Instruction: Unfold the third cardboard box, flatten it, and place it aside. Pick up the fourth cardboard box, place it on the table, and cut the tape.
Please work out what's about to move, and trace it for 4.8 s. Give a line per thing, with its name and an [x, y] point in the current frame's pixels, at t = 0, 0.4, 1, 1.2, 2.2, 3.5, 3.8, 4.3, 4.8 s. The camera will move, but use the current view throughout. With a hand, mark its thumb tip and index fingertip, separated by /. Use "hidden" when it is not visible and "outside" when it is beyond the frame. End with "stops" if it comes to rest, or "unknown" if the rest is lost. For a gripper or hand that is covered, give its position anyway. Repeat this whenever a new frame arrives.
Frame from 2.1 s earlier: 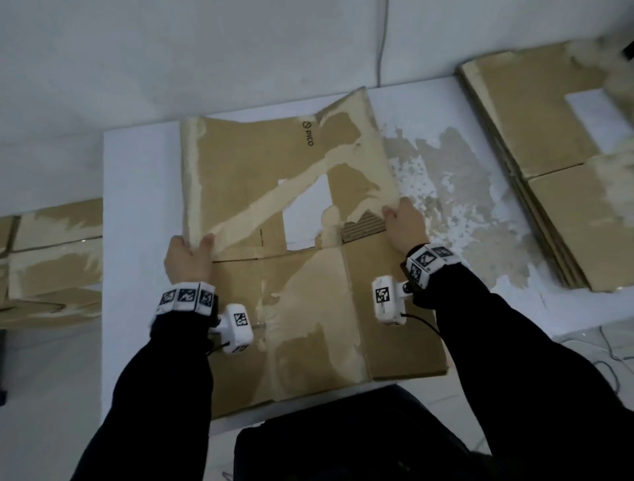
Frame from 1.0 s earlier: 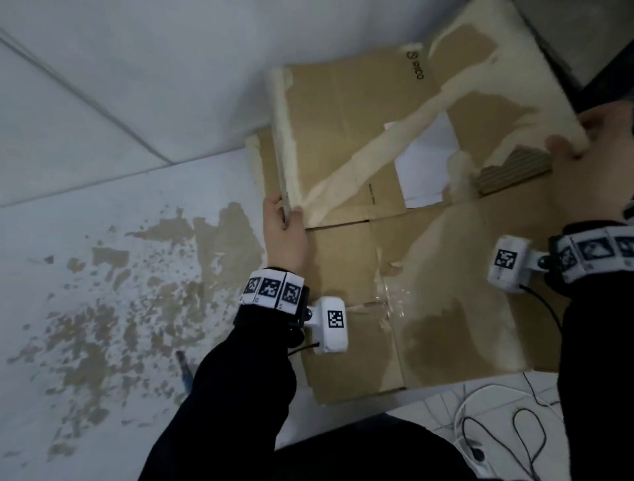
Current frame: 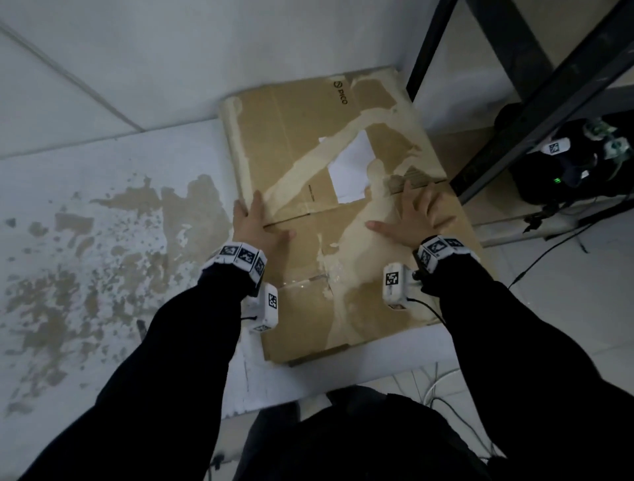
flattened cardboard box with diagonal torn strip: [347, 208] [352, 202] [318, 203] stops
left hand: [293, 230]/[255, 192] [232, 317]/[233, 302] outside outside outside outside outside outside outside
right hand: [364, 224]/[408, 185] [315, 253]/[313, 241] outside outside outside outside outside outside outside

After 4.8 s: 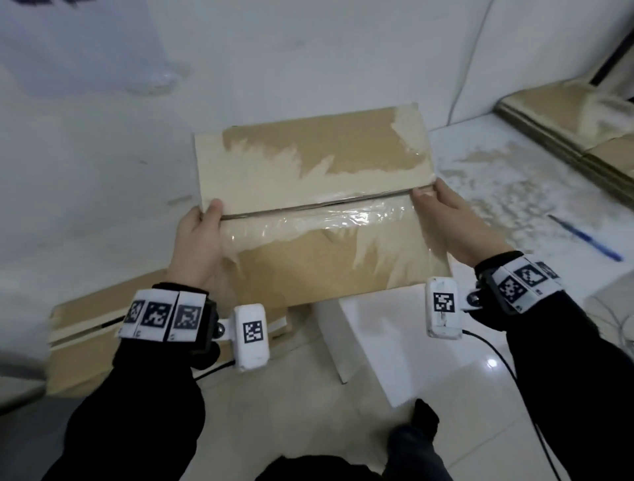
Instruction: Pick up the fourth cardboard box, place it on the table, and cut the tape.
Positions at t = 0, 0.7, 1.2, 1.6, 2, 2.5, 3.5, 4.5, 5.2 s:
cardboard box with torn flaps and white label: [319, 206] [485, 188] [518, 173] [505, 181] [594, 132] [533, 176] [465, 204] [460, 203] [456, 208]
blue utility knife: [588, 239] [588, 239] [588, 239] [588, 239] [588, 239] [588, 239] [454, 150] [437, 148] [441, 158]
left hand: [217, 199]/[227, 203] [423, 184]/[409, 197] [541, 142]/[509, 126] [546, 208]/[537, 172] [594, 167]/[550, 147] [530, 189]/[500, 170] [475, 209]/[428, 196] [473, 203]/[421, 187] [466, 205]/[423, 183]
right hand: [412, 187]/[403, 177] [556, 170]/[544, 173] [554, 190]/[559, 183] [548, 214]/[532, 217] [625, 137]/[617, 119] [553, 227]/[538, 210] [457, 153]/[441, 153] [442, 139]/[438, 154] [447, 147]/[440, 162]

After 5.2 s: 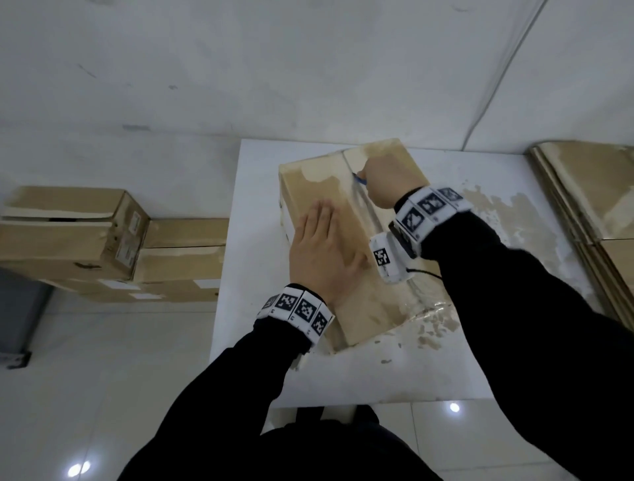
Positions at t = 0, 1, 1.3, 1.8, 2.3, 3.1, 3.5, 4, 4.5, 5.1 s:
cardboard box with torn flaps and white label: [357, 243] [371, 243] [370, 242] [383, 245] [392, 248] [399, 248] [401, 253] [399, 245] [411, 249] [410, 254]
blue utility knife: [360, 180] [393, 229] [384, 218] [441, 312] [449, 321] [467, 344] [510, 360] [507, 372] [572, 388] [553, 315]
left hand: [365, 244]/[334, 202] [361, 245]/[338, 201] [366, 247]/[341, 204] [361, 246]/[339, 202] [401, 276]/[400, 268] [423, 260]/[401, 260] [429, 269]/[393, 258] [422, 259]/[389, 260] [437, 266]/[419, 268] [362, 226]/[358, 209]
right hand: [377, 171]/[369, 185] [410, 231]/[389, 221] [393, 215]/[382, 215] [452, 312]/[426, 284] [459, 330]/[441, 298] [464, 346]/[443, 319] [499, 360]/[479, 332] [481, 352]/[452, 320] [527, 358]/[495, 335] [527, 299]/[519, 294]

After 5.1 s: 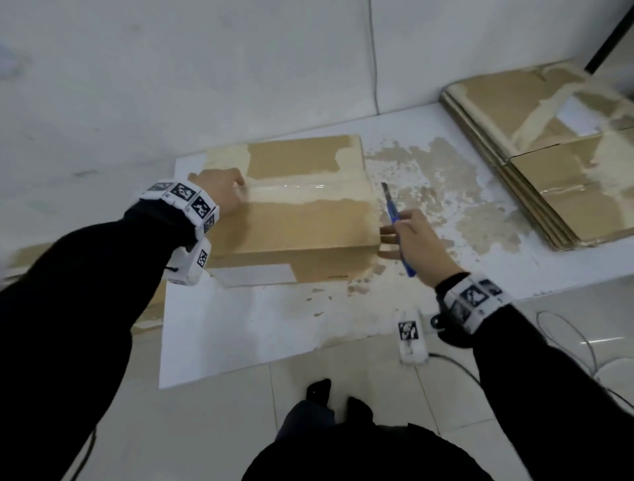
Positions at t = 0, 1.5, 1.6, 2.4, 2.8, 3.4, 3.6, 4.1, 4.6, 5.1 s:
cardboard box with torn flaps and white label: [287, 208] [287, 223] [284, 223] [277, 222] [284, 232] [271, 231] [267, 213] [263, 231] [294, 167] [311, 182]
blue utility knife: [396, 223] [383, 236] [381, 239] [430, 234] [437, 265] stops
left hand: [243, 195]/[243, 183] [320, 209]/[305, 214] [307, 201]/[301, 196] [305, 194]/[290, 189] [262, 200]/[242, 218] [263, 287]/[255, 264] [264, 285]/[258, 259] [193, 234]/[167, 196] [199, 170]/[193, 136] [320, 169]/[325, 136]
right hand: [395, 220]/[391, 218] [389, 241]/[377, 235] [388, 243]/[379, 238] [442, 239]/[437, 237] [342, 231]/[334, 233] [326, 154]/[349, 159] [265, 201]/[271, 196] [342, 236]/[371, 235] [372, 231]/[397, 203] [314, 270]/[359, 255]

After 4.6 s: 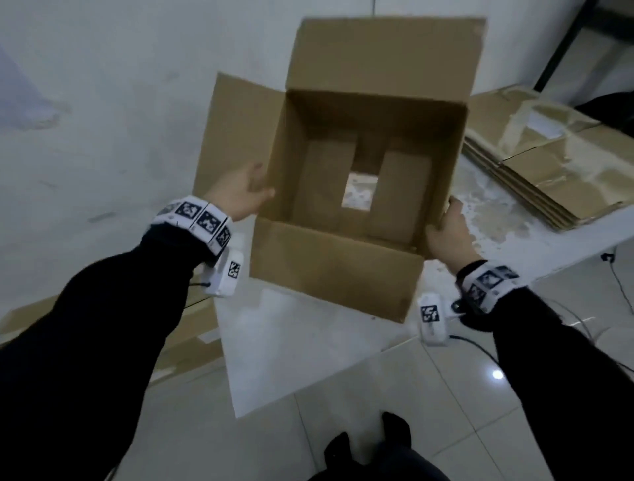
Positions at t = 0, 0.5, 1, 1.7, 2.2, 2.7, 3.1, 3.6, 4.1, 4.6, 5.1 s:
cardboard box with torn flaps and white label: [357, 178] [371, 191] [363, 188] [347, 229] [364, 221] [368, 215] [347, 230] [352, 219] [337, 206] [328, 237] [323, 234]
left hand: [275, 189]/[260, 161] [397, 174]/[383, 150] [321, 112]/[293, 70] [364, 185]/[342, 167] [388, 160]/[358, 149] [429, 192]/[378, 167] [408, 251]/[375, 207] [403, 244]/[373, 201] [387, 211]/[354, 183] [360, 270]/[339, 241] [289, 209]/[287, 209]
right hand: [430, 226]/[444, 201] [374, 272]/[413, 252] [339, 298]/[364, 269] [473, 181]/[462, 182] [400, 196]/[391, 195] [471, 239]/[465, 239] [356, 182]/[354, 158] [405, 134]/[406, 138] [411, 229]/[409, 220] [355, 272]/[346, 254] [329, 211]/[327, 198]

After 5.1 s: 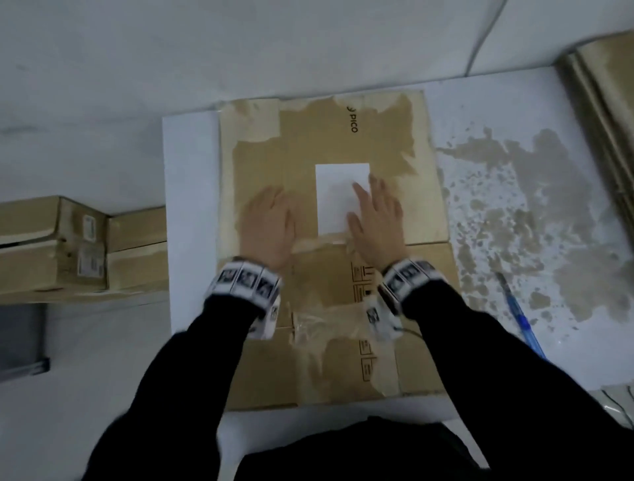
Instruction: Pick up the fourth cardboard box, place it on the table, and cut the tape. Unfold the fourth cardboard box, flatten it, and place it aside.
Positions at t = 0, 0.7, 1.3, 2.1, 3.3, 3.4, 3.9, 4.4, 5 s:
cardboard box with torn flaps and white label: [335, 248] [334, 245] [424, 248] outside hidden hidden hidden hidden hidden
left hand: [292, 206]/[291, 194] [260, 230]/[208, 213] [311, 223]/[267, 220] outside outside outside outside outside outside
right hand: [352, 211]/[356, 184] [417, 221]/[441, 195] [548, 205]/[552, 194] outside outside outside outside [66, 378]/[66, 378] [34, 234]/[75, 243]

